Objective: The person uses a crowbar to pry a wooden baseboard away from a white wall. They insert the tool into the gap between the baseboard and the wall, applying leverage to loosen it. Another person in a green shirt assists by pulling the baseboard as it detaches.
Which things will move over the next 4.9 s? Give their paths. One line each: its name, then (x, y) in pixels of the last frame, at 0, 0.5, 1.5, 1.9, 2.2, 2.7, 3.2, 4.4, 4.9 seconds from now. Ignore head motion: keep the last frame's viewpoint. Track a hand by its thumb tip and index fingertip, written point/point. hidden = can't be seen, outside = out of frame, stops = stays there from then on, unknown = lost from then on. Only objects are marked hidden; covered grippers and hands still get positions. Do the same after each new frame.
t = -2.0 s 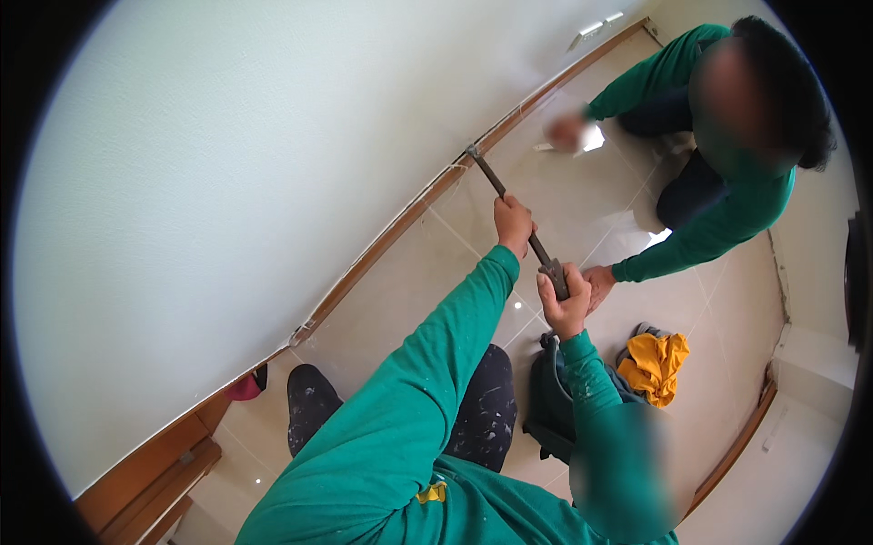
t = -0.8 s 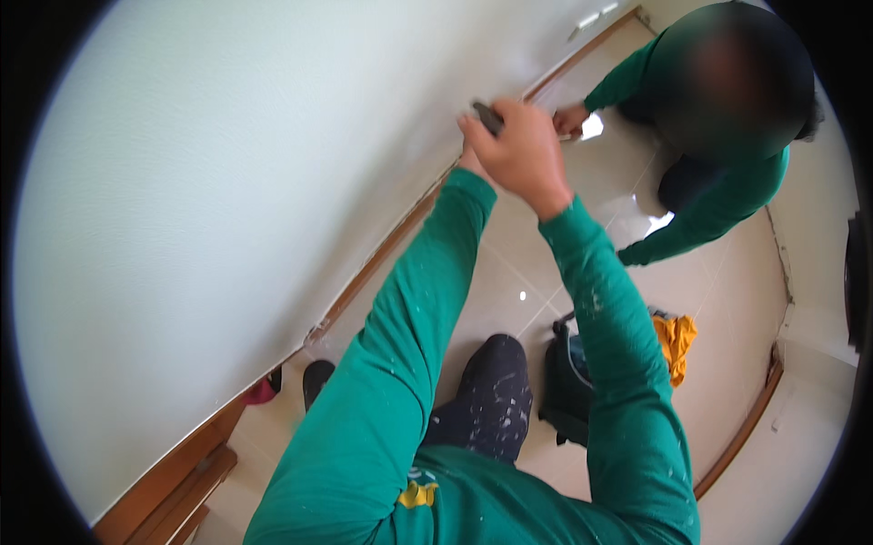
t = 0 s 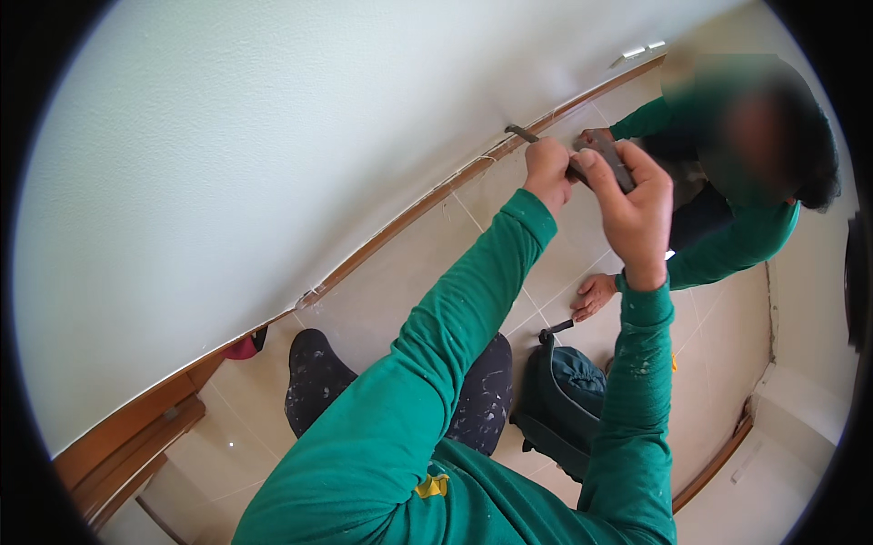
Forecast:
dark metal crowbar: (573, 162) (552, 143) (548, 175) (547, 154) (543, 150) (526, 154) (530, 150) (558, 141) (561, 155)
left hand: (564, 144)/(570, 144) (535, 136)/(539, 134) (592, 205)/(585, 199) (577, 181)/(574, 154) (458, 223)/(439, 195) (433, 225)/(421, 197) stops
right hand: (588, 158)/(597, 168) (549, 106)/(571, 126) (570, 187)/(584, 192) (565, 138)/(580, 153) (542, 111)/(564, 130) (519, 116)/(546, 137) (515, 112)/(542, 128) (558, 89)/(573, 100) (595, 126)/(599, 137)

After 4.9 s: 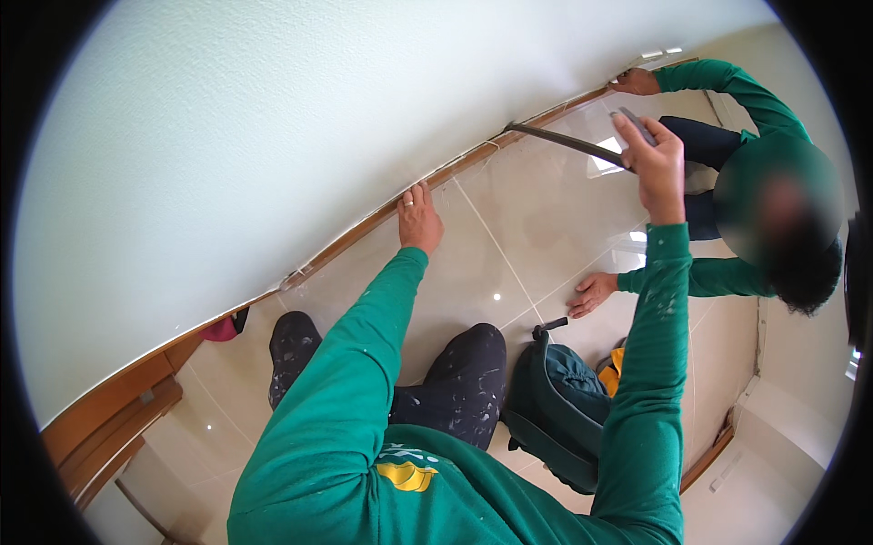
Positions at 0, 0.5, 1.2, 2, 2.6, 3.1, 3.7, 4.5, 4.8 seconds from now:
dark metal crowbar: (580, 144) (588, 148) (561, 149) (548, 197) (530, 152) (530, 169) (529, 155) (494, 185) (468, 261)
left hand: (429, 209)/(420, 181) (429, 209)/(422, 178) (430, 210)/(422, 180) (430, 211)/(422, 180) (432, 215)/(422, 182) (431, 214)/(422, 180) (432, 214)/(425, 183) (250, 345)/(241, 328) unknown
right hand: (619, 119)/(620, 131) (619, 137)/(635, 156) (588, 119)/(594, 140) (570, 224)/(587, 241) (541, 142)/(571, 170) (555, 176)/(582, 198) (548, 127)/(569, 154) (513, 176)/(540, 196) (496, 240)/(527, 255)

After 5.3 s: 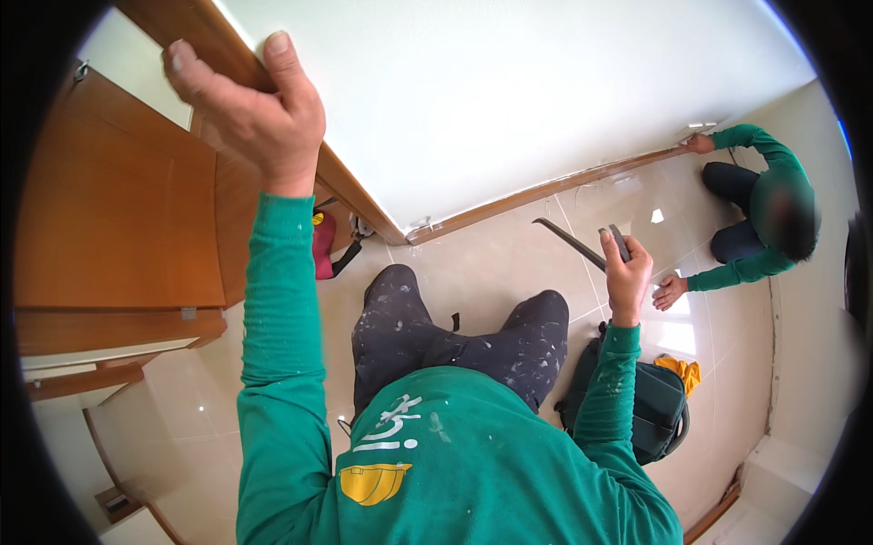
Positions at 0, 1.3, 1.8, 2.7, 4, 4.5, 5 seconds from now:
dark metal crowbar: (584, 249) (449, 284) (446, 297) (412, 281) (362, 266) (373, 248) (377, 243)
left hand: (297, 39)/(178, 51) (287, 36)/(172, 39) (285, 40)/(184, 38) (306, 49)/(193, 45) (371, 279)/(368, 251) (376, 265)/(380, 241) (372, 265)/(377, 240)
right hand: (606, 233)/(611, 252) (453, 282)/(470, 285) (446, 302)/(462, 308) (409, 287)/(429, 306) (309, 269)/(333, 264) (309, 257)/(335, 256) (307, 246)/(328, 244)

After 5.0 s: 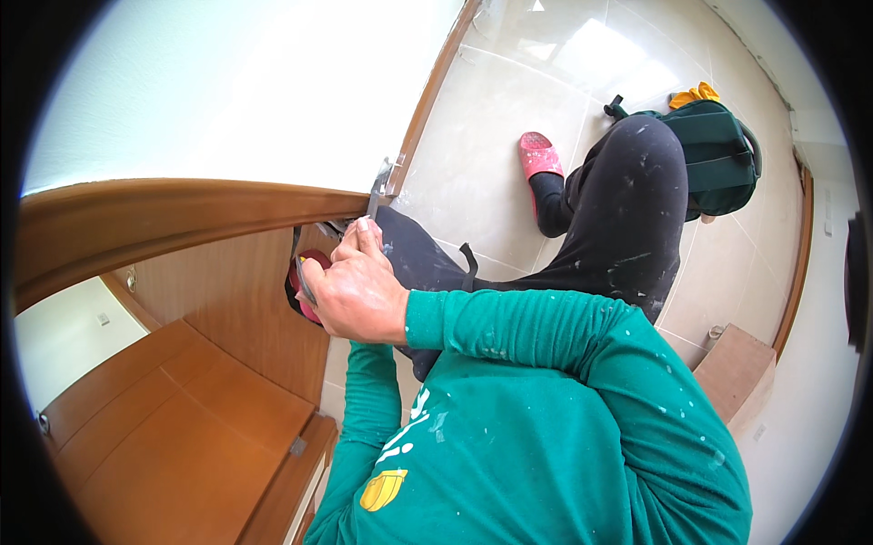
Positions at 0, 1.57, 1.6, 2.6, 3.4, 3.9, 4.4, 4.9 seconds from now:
dark metal crowbar: (368, 222) (371, 233) (370, 233) (367, 219) (375, 222) (481, 250) (490, 238) (470, 236)
left hand: (386, 245)/(365, 220) (393, 249)/(368, 225) (393, 249)/(368, 225) (395, 245)/(369, 219) (405, 234)/(377, 206) (461, 207)/(463, 209) (449, 211)/(454, 207) (433, 217)/(448, 217)
right hand: (314, 297)/(328, 274) (337, 298)/(344, 280) (339, 296)/(345, 279) (337, 275)/(336, 259) (337, 286)/(358, 263) (493, 360)/(495, 340) (521, 266)/(521, 239) (504, 261)/(494, 241)

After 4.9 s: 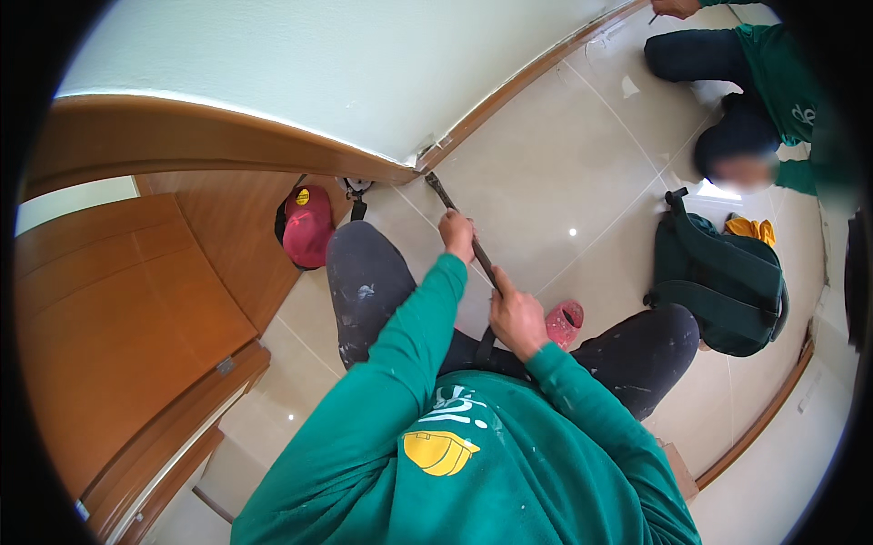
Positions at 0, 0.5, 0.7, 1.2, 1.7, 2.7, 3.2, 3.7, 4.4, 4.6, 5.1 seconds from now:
dark metal crowbar: (477, 251) (478, 248) (484, 259) (462, 254) (458, 257) (449, 257) (450, 261) (450, 263) (452, 264) (452, 265) (434, 259)
left hand: (451, 212)/(465, 219) (452, 210)/(466, 217) (457, 222)/(472, 228) (443, 214)/(452, 223) (448, 217)/(456, 225) (442, 210)/(447, 217) (441, 214)/(444, 219) (441, 216)/(445, 222) (442, 220)/(445, 226) (445, 216)/(450, 223) (433, 210)/(436, 218)
right hand: (498, 296)/(499, 270) (497, 293)/(503, 276) (505, 303)/(508, 280) (479, 298)/(482, 277) (472, 302)/(477, 282) (451, 302)/(460, 281) (453, 304)/(463, 285) (455, 306)/(464, 286) (456, 307)/(465, 288) (455, 311)/(465, 290) (435, 301)/(448, 280)

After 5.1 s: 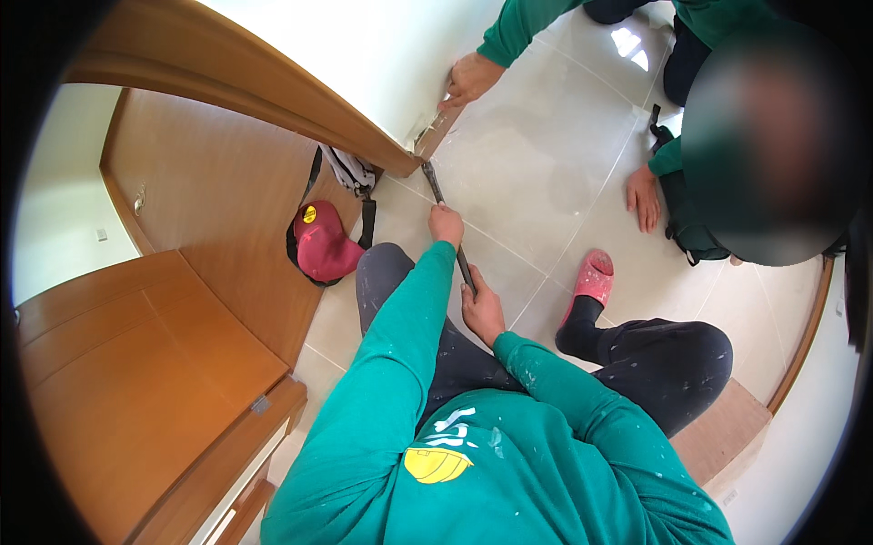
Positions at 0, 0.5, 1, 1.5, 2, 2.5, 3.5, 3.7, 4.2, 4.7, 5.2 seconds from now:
left hand: (441, 198)/(445, 207) (443, 203)/(447, 212) (442, 203)/(447, 213) (438, 202)/(442, 211) (440, 204)/(442, 212) (438, 199)/(442, 207) (446, 219)/(455, 230) (448, 222)/(452, 231) (447, 214)/(450, 225) (448, 221)/(450, 230) (452, 204)/(455, 216)
right hand: (466, 279)/(473, 257) (466, 288)/(473, 266) (465, 290)/(472, 269) (456, 288)/(462, 280) (452, 291)/(463, 279) (448, 291)/(459, 279) (456, 294)/(464, 280) (458, 297)/(465, 282) (456, 291)/(463, 277) (460, 293)/(466, 279) (461, 281)/(467, 267)

